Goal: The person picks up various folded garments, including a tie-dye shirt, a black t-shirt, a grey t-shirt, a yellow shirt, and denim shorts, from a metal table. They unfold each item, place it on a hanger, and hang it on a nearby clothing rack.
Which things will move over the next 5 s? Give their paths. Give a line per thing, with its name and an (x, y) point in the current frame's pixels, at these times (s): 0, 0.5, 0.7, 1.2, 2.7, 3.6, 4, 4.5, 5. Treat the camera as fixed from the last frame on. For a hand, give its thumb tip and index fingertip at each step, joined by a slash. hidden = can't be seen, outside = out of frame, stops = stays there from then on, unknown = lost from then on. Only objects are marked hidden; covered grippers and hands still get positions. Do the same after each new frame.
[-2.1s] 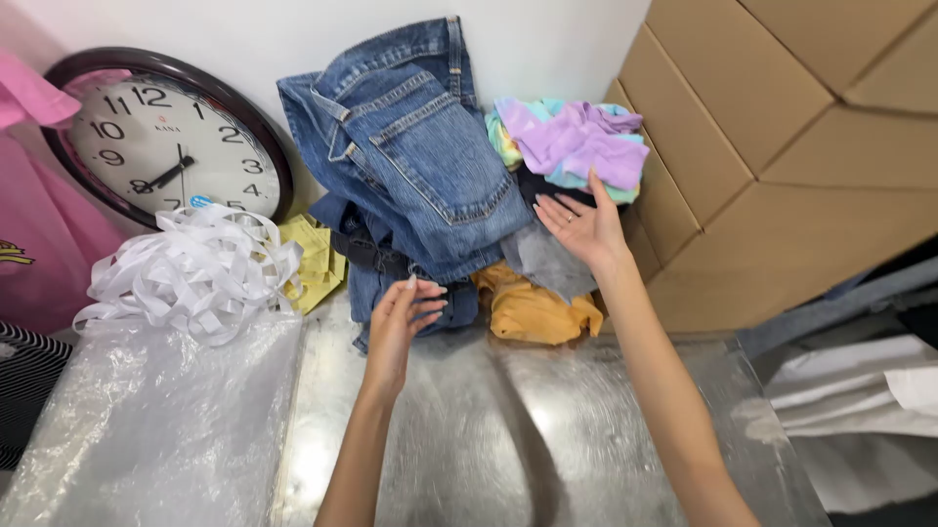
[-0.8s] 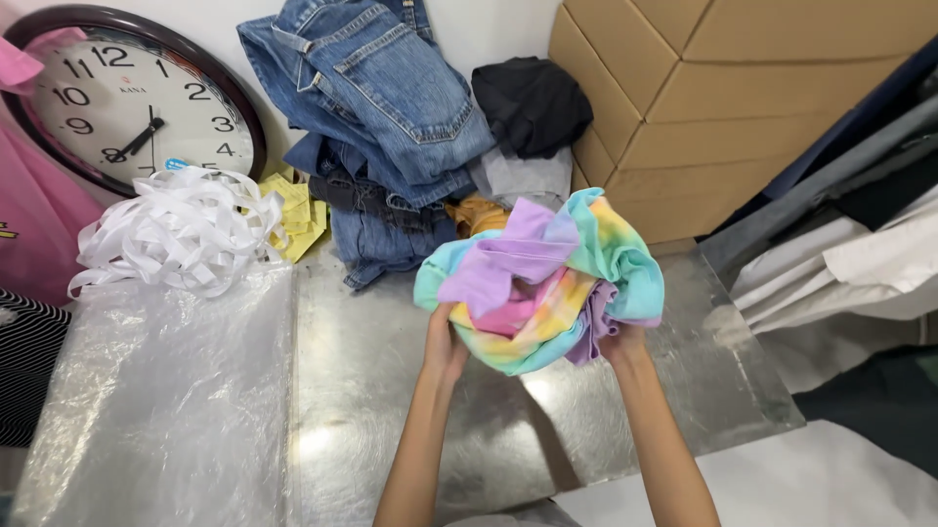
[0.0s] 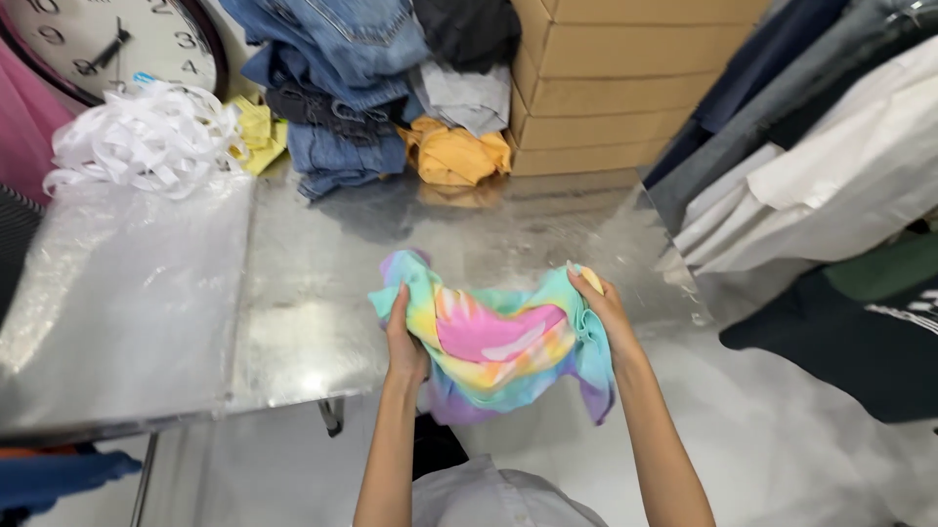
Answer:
pastel tie-dye shirt: (495, 340) (521, 381) (518, 394) (517, 419) (577, 400) (631, 389) (634, 394) (705, 433) (907, 455)
left hand: (408, 278)/(425, 274) (420, 355)/(403, 344) (398, 336)/(391, 327) (572, 387)/(561, 340) (510, 420)/(506, 398) (572, 330)/(564, 310) (600, 323)/(602, 306) (676, 343)/(666, 325) (913, 347)/(880, 340)
right hand: (562, 274)/(570, 280) (636, 365)/(629, 347) (623, 361)/(633, 351) (566, 356)/(563, 342) (615, 351)/(648, 369) (758, 445)/(766, 419) (812, 465)/(829, 450) (891, 518)/(924, 486) outside

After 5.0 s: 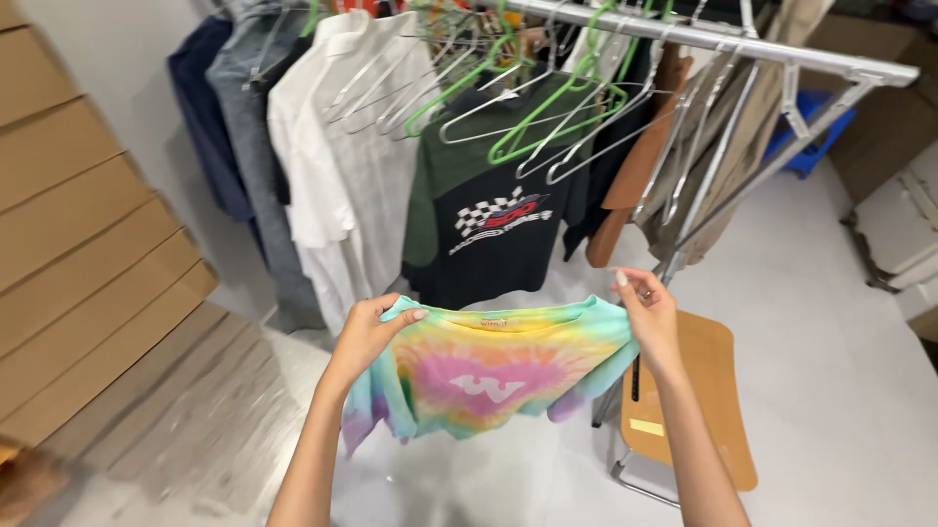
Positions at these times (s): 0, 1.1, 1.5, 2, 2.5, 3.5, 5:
pastel tie-dye shirt: (495, 369) (553, 251) (585, 344) (585, 495) (543, 492) (574, 509) outside
white wire hanger: (701, 135) (711, 129) (727, 212) (618, 310) (626, 333) (677, 391) (467, 454)
left hand: (423, 313)/(407, 325) (504, 200)/(491, 206) (531, 306)/(517, 314) (543, 418)/(529, 427) (557, 451)/(539, 453) (580, 453)/(568, 456) outside
right hand: (619, 276)/(617, 268) (672, 199)/(676, 191) (673, 297)/(678, 305) (649, 391)/(658, 400) (636, 346)/(622, 377) (646, 352)/(665, 393) (452, 381)/(453, 399)

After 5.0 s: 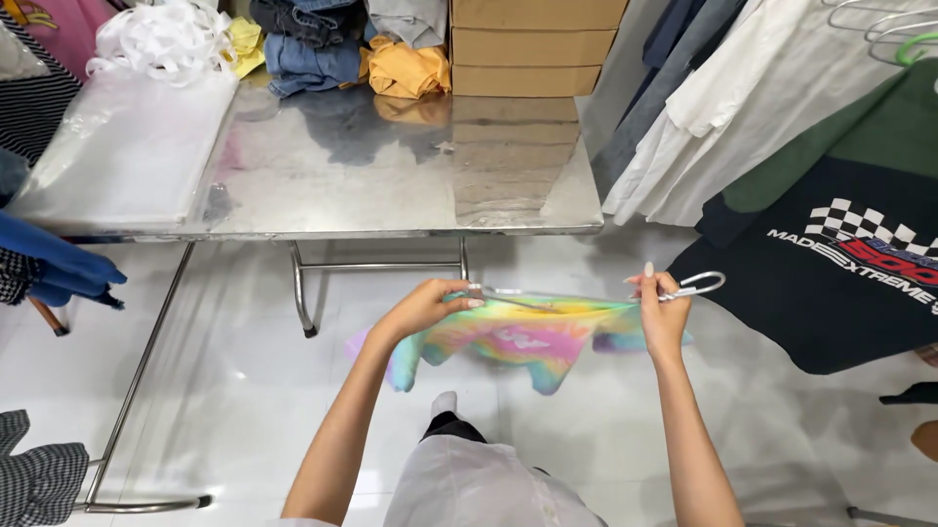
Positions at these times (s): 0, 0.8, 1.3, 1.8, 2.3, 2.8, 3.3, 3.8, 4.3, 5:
pastel tie-dye shirt: (520, 337) (610, 363) (645, 387) (697, 411) (698, 410) (709, 420) (686, 408) (633, 367) (610, 345) (662, 402)
white wire hanger: (601, 299) (697, 341) (740, 370) (768, 397) (817, 401) (821, 403) (781, 386) (691, 331) (644, 287) (738, 357)
left hand: (477, 306)/(484, 298) (553, 317)/(555, 302) (570, 339)/(559, 319) (602, 321)/(613, 320) (611, 306)/(617, 302) (622, 324)/(624, 316) (652, 334)/(662, 336) (609, 286)/(613, 285) (568, 258)/(570, 259) (572, 284)/(579, 277)
right hand: (646, 268)/(631, 280) (760, 312)/(737, 330) (812, 348)/(782, 363) (798, 366)/(781, 383) (868, 372)/(827, 382) (859, 367)/(827, 375) (808, 351)/(781, 359) (754, 407)/(755, 383) (782, 452)/(790, 441) (806, 455)/(819, 458)

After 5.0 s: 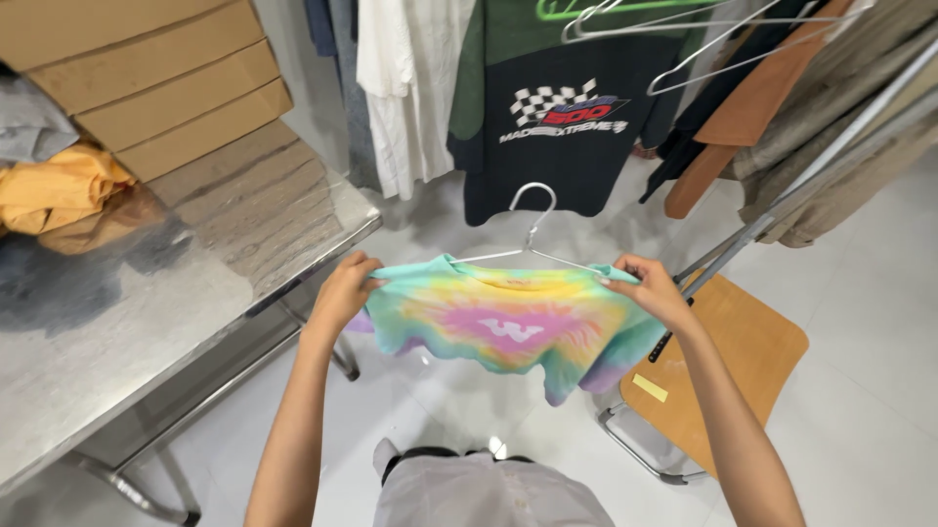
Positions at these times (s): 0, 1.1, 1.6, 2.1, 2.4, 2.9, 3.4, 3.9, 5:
pastel tie-dye shirt: (506, 322) (706, 231) (774, 180) (759, 181) (743, 206) (790, 191) (798, 179) (600, 243) (600, 243)
white wire hanger: (525, 252) (865, 97) outside outside outside outside outside hidden hidden
left hand: (380, 286)/(382, 276) (632, 157)/(638, 166) (665, 120)/(669, 132) (670, 114)/(674, 127) (668, 120)/(672, 132) (674, 113)/(680, 127) (616, 98)/(626, 110) (394, 204)/(413, 216) outside
right hand: (601, 284)/(608, 280) (784, 198)/(836, 158) (848, 114)/(907, 80) (873, 83)/(916, 56) (874, 96)/(900, 82) (895, 122)/(922, 105) (914, 126)/(927, 113) (624, 187)/(626, 177) (140, 300)/(132, 296)

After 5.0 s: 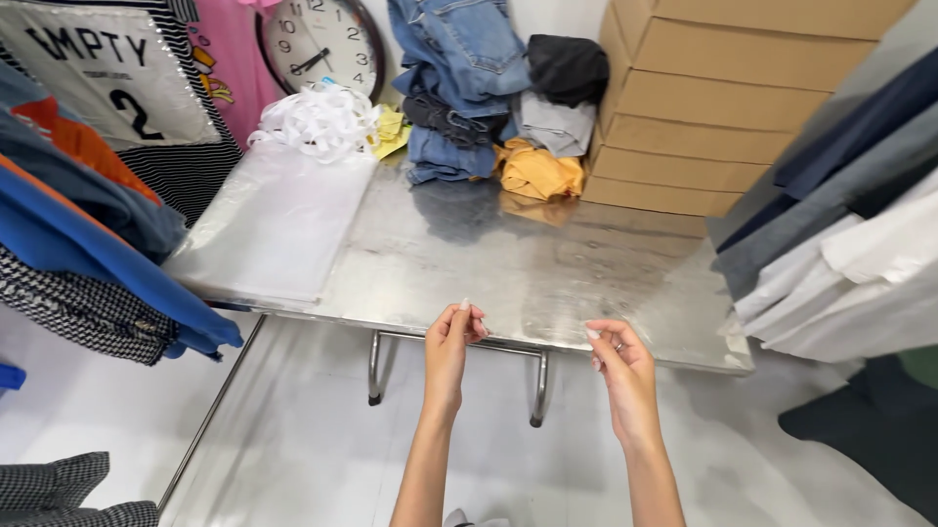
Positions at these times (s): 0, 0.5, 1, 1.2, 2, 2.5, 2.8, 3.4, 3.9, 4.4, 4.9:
black t-shirt: (567, 67) (567, 67) (567, 67) (567, 67) (565, 80) (571, 88) (531, 147) (635, 277) (659, 386) (677, 384) (652, 346)
left hand: (465, 305)/(481, 321) (413, 274)/(431, 285) (454, 177)/(466, 182) (457, 147)/(455, 159) (425, 125)/(436, 128) (433, 120)/(444, 129) (494, 142)/(491, 141) (637, 258)/(603, 242) (637, 337)/(655, 308) (656, 327)/(627, 301) (641, 323)/(627, 322)
right hand: (592, 338)/(589, 330) (530, 287)/(526, 283) (558, 182)/(563, 164) (569, 165)/(572, 147) (571, 84)/(561, 117) (599, 114)/(592, 112) (583, 143)/(574, 138) (667, 301)/(697, 298) (702, 375)/(700, 374) (758, 451)/(739, 436) (753, 428)/(750, 414)

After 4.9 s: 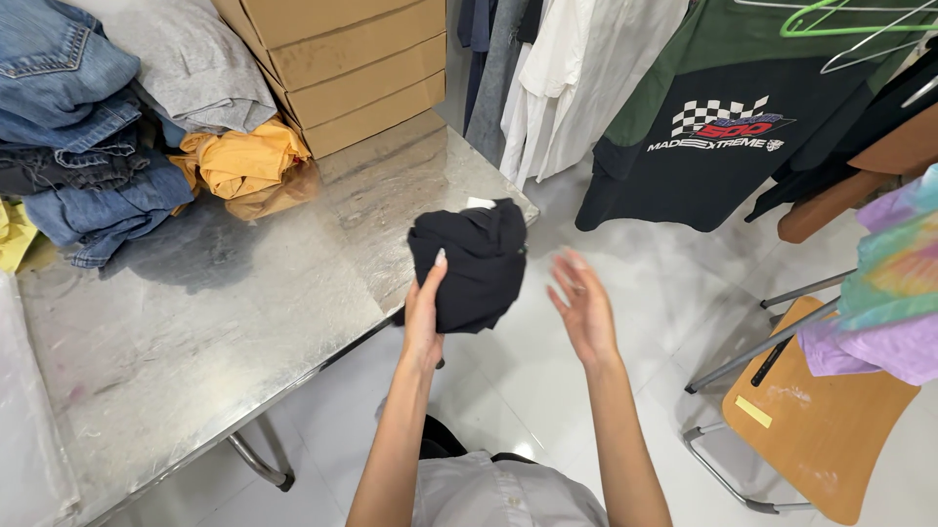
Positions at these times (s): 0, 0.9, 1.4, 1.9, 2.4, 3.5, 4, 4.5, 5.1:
black t-shirt: (469, 263) (525, 267) (534, 304) (535, 325) (545, 337) (463, 340) (507, 354) (533, 338) (554, 363)
left hand: (448, 251)/(439, 252) (548, 293)/(490, 231) (494, 266)/(499, 254) (505, 275)/(524, 283) (527, 315)/(521, 288) (490, 278)/(484, 292) (479, 333)/(470, 313) (453, 306)/(441, 307) (482, 301)/(473, 286)
right hand: (575, 263)/(567, 252) (520, 296)/(524, 274) (580, 254)/(602, 217) (547, 295)/(568, 234) (590, 262)/(589, 263) (506, 312)/(502, 289) (558, 276)/(554, 271) (624, 281)/(632, 271) (663, 313)/(674, 303)

